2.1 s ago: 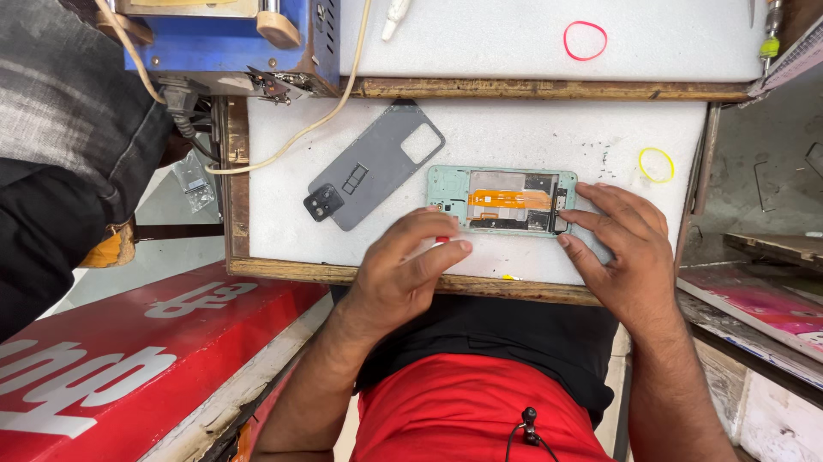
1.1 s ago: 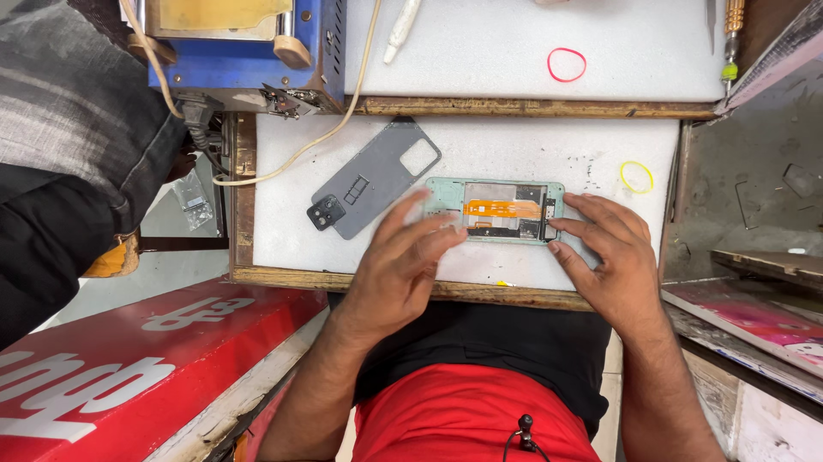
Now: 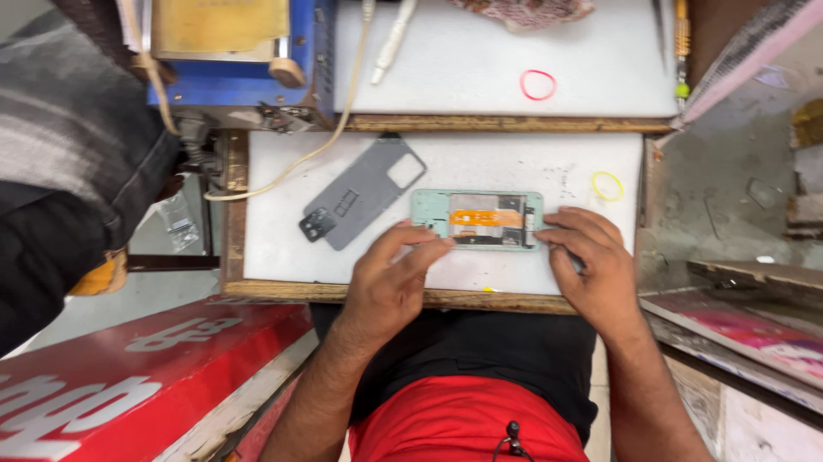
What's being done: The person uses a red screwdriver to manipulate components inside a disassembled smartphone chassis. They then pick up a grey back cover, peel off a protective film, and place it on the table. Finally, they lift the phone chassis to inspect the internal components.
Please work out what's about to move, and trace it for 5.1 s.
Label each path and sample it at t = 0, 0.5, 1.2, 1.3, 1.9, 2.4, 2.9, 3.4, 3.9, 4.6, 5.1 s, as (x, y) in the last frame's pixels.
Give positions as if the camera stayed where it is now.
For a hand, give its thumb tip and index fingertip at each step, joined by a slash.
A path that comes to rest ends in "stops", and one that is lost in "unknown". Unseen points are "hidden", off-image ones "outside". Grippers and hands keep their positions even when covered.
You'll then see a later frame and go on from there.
mint green phone chassis: (477, 219) (476, 221) (455, 232) stops
red screwdriver: hidden hidden hidden hidden (304, 245) (311, 249) (326, 203) (321, 209) (457, 215) hidden hidden
left hand: (422, 258)/(452, 235) (426, 254)/(455, 236) (451, 249)/(456, 199) (445, 277)/(460, 207) (300, 241)/(288, 234) (329, 255)/(301, 221) (344, 202)/(294, 177) (344, 207)/(280, 182) (482, 223)/(433, 172) (514, 248)/(495, 245) (525, 247)/(490, 228)
right hand: (557, 246)/(543, 235) (558, 249)/(542, 236) (601, 227)/(594, 214) (598, 228)/(590, 219) (544, 232)/(547, 211) (565, 199)/(567, 200) (577, 195)/(567, 189) (567, 199)/(559, 196) (504, 251)/(509, 227) (523, 233)/(532, 227) (530, 232)/(536, 224)

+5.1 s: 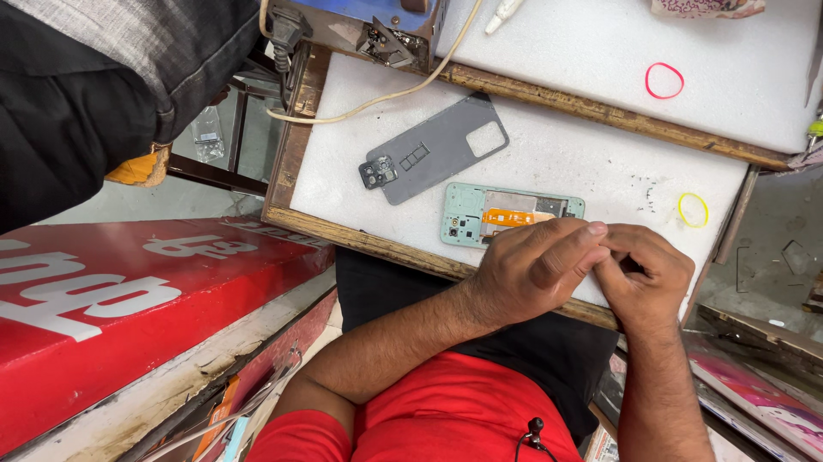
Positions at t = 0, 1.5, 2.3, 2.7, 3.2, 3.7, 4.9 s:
red screwdriver: hidden (471, 215) (442, 221) (445, 222) (443, 220) (430, 214) hidden
left hand: (606, 256)/(594, 227) (490, 216)/(463, 192) (458, 220)/(437, 205) (460, 222)/(439, 209) (461, 216)/(439, 201) (447, 214)/(415, 190) (463, 236)/(486, 217)
right hand: (593, 241)/(601, 236) (583, 245)/(601, 216) (628, 233)/(627, 223) (644, 231)/(640, 228) (462, 266)/(467, 229) (473, 250)/(475, 229) (502, 249)/(498, 240)

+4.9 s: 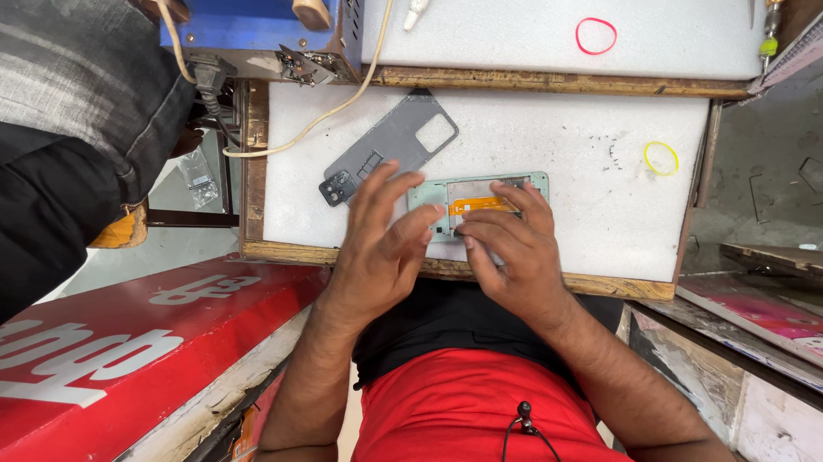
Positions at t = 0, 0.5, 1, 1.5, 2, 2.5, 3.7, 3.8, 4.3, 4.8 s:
red screwdriver: hidden (421, 217) hidden hidden hidden hidden (452, 189) (460, 179) hidden hidden
left hand: (425, 234)/(436, 213) (423, 222)/(429, 199) (426, 227)/(439, 200) (419, 226)/(434, 206) (419, 226)/(433, 200) (429, 229)/(443, 205) (457, 195)/(456, 138) (465, 192)/(468, 130) (464, 201)/(483, 128) (457, 193)/(463, 119)
right hand: (471, 239)/(464, 231) (443, 252)/(448, 212) (444, 250)/(450, 210) (442, 248)/(458, 202) (474, 253)/(476, 191) (542, 243)/(546, 207) (532, 242)/(534, 212) stops

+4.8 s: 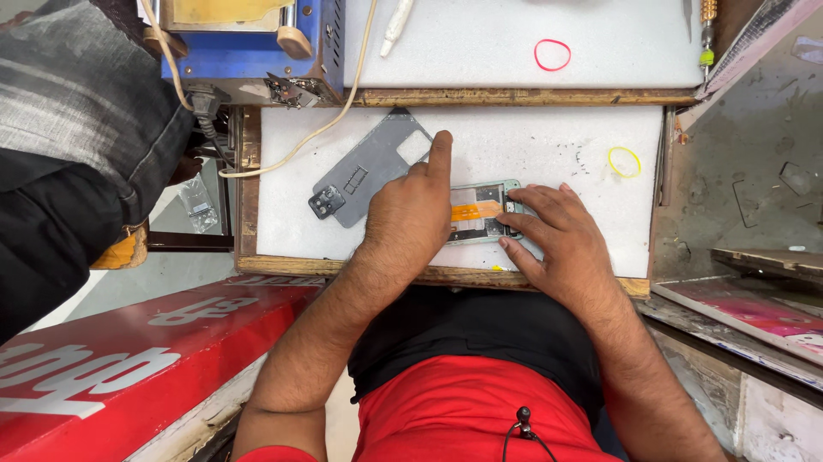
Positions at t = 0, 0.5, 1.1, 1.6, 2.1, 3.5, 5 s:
red screwdriver: hidden hidden (423, 186) (388, 243) (368, 205) (369, 207) (359, 216)
grey phone back cover: (374, 167) (374, 167) (374, 167) (374, 167) (374, 167) (374, 167) (345, 165)
left hand: (434, 201)/(435, 131) (434, 198)/(433, 135) (435, 190)/(416, 128) (401, 254)/(382, 215) (391, 216)/(368, 183) (378, 221)/(369, 189) (316, 204)/(323, 178)
right hand: (503, 243)/(503, 219) (459, 269)/(458, 240) (444, 264)/(443, 240) (452, 263)/(440, 240) (510, 233)/(505, 210) (538, 251)/(536, 241) (532, 250)/(530, 242)

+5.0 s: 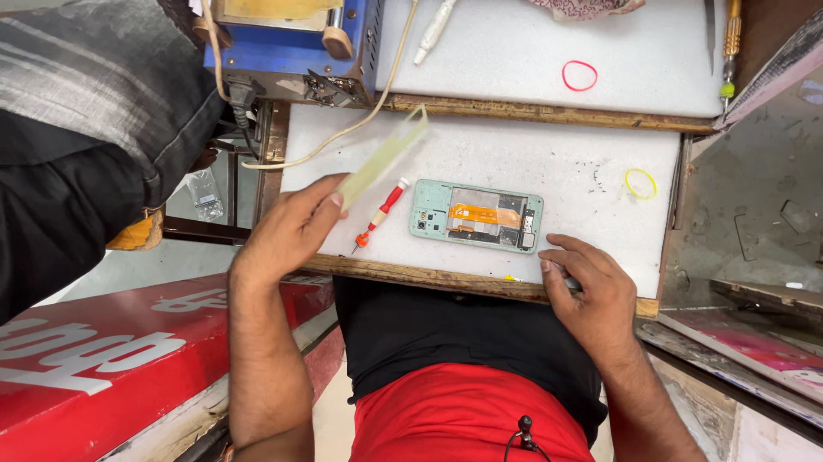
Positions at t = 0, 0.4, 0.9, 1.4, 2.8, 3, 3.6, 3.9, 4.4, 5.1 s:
grey phone back cover: (375, 164) (372, 161) (528, 190) (544, 200) (576, 238) (588, 242) (582, 244) (582, 235) (570, 274) (572, 276)
left hand: (341, 201)/(349, 176) (337, 180)/(340, 166) (453, 247)/(444, 215) (458, 245)/(460, 251) (476, 236)/(475, 249) (487, 248)/(484, 251) (484, 240)/(478, 241) (468, 243)/(461, 246) (481, 244)/(477, 251) (491, 236)/(483, 248)
right hand: (548, 262)/(547, 254) (548, 260)/(545, 251) (522, 216)/(508, 203) (495, 250)/(483, 257) (503, 259)/(490, 260) (509, 255)/(497, 252) (500, 263)/(486, 265) (526, 258)/(498, 260) (499, 270)/(489, 274) (504, 263)/(497, 282)

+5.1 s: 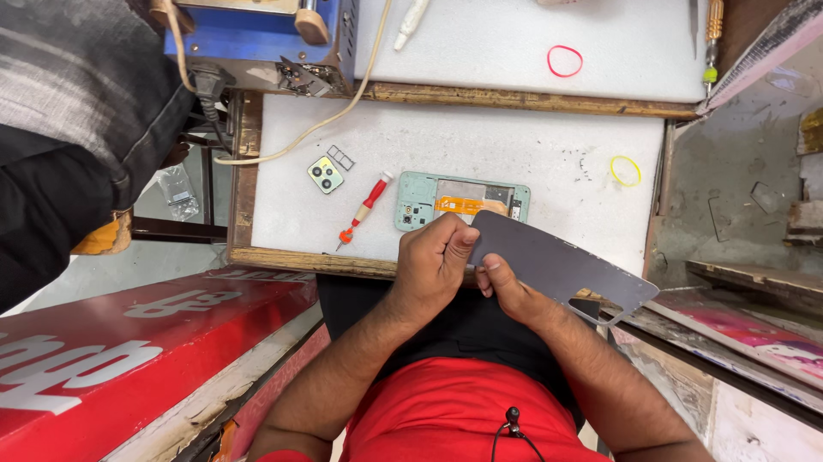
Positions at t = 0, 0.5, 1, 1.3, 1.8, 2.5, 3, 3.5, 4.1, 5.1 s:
grey phone back cover: (561, 268) (577, 264) (584, 256) (574, 262) (583, 258) (566, 274) (567, 269) (571, 263) (608, 201) (515, 214)
left hand: (477, 230)/(469, 241) (480, 251)/(485, 244) (490, 246)/(487, 247) (481, 248)/(485, 249) (494, 242)/(487, 243) (476, 253)/(471, 255) (475, 246)/(472, 249) (482, 244)/(476, 246) (498, 300)/(514, 290) (500, 258)/(500, 271)
right hand: (491, 255)/(484, 274) (509, 248)/(490, 263) (518, 245)/(494, 263) (506, 248)/(489, 263) (517, 244)/(494, 257) (497, 261)/(488, 274) (498, 257)/(486, 272) (502, 255)/(490, 268) (552, 234)/(535, 247) (549, 224)/(540, 229)

